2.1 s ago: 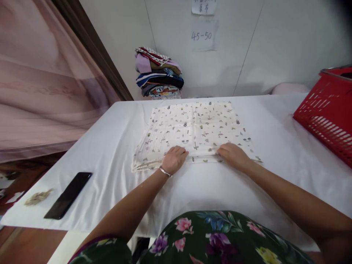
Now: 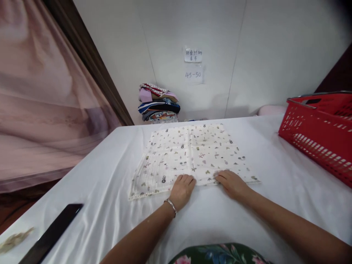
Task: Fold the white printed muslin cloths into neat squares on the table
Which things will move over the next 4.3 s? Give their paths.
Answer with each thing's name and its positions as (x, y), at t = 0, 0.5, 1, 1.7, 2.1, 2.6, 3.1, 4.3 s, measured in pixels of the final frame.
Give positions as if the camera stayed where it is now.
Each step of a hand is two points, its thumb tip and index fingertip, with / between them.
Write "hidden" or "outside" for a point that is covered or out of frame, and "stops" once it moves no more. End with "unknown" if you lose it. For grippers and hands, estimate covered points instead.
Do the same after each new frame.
white printed muslin cloth: (191, 155) (189, 155) (191, 157) (194, 159) (191, 160) (186, 162) (180, 162) (181, 159)
left hand: (192, 185)/(195, 184) (191, 183)/(197, 181) (194, 190)/(199, 189) (157, 189)/(162, 184) (134, 195)/(137, 184) (135, 193)/(132, 184) (129, 191)/(128, 187) (131, 193)/(127, 187)
right hand: (227, 183)/(216, 181) (250, 178)/(239, 175) (257, 186)/(245, 183) (199, 190)/(189, 189) (179, 193)/(171, 193) (143, 196)/(141, 191) (135, 195)/(134, 193) (136, 192)/(135, 195)

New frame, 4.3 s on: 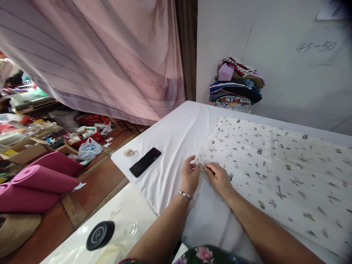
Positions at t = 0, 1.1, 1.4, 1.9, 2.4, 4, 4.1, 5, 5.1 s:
white printed muslin cloth: (278, 165) (274, 166) (273, 166) (275, 168) (274, 169) (275, 171) (275, 171) (286, 184) (284, 183)
left hand: (199, 165)/(195, 158) (198, 166)/(195, 158) (191, 168)/(193, 157) (192, 165)/(194, 157) (197, 163)/(194, 154) (196, 159)/(192, 153) (194, 157)/(190, 150) (237, 193)/(238, 190) (248, 199)/(249, 197)
right hand: (206, 168)/(203, 169) (203, 173)/(198, 170) (205, 176)/(200, 177) (290, 220)/(279, 212) outside outside outside outside/(350, 258) (337, 246)/(320, 237)

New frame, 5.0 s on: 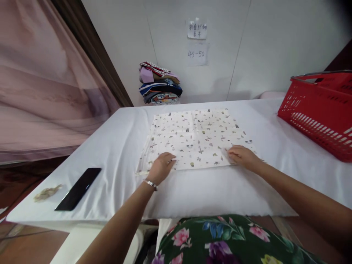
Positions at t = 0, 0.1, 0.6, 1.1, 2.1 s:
left hand: (174, 160)/(176, 158) (183, 160)/(184, 158) (183, 156)/(184, 158) (188, 158)/(190, 156) (200, 178)/(202, 161)
right hand: (231, 153)/(227, 156) (221, 154)/(218, 156) (218, 151)/(217, 155) (218, 153)/(214, 155) (192, 139)/(190, 133)

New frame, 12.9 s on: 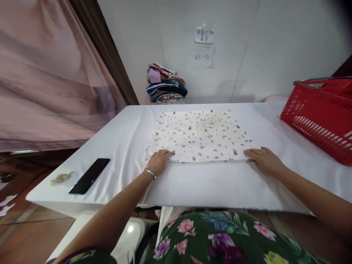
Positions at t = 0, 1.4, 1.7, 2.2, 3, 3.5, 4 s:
left hand: (163, 159)/(172, 154) (163, 123)/(167, 125) (171, 127)/(173, 124) (174, 122)/(173, 124) (189, 122)/(188, 121) stops
right hand: (256, 158)/(244, 153) (241, 121)/(235, 122) (230, 127)/(224, 124) (223, 119)/(222, 120) (220, 120)/(216, 119) (205, 121)/(204, 122) (206, 121)/(206, 122)

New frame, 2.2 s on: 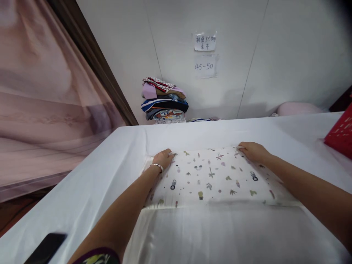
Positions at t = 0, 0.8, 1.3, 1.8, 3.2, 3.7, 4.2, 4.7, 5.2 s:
white printed muslin cloth: (213, 177) (212, 178) (210, 177) (210, 177) (207, 177) (235, 198) (230, 189) (225, 195) (209, 187)
left hand: (173, 155)/(171, 156) (194, 155)/(191, 151) (192, 156)/(190, 155) (191, 153)/(189, 153) (198, 207)/(198, 184) (183, 219)/(187, 198) (147, 199)/(145, 200) (149, 193)/(147, 195) (149, 197)/(147, 191)
right hand: (241, 148)/(239, 149) (238, 150)/(231, 146) (216, 152)/(214, 153) (217, 151)/(217, 153) (275, 173)/(272, 174) unknown

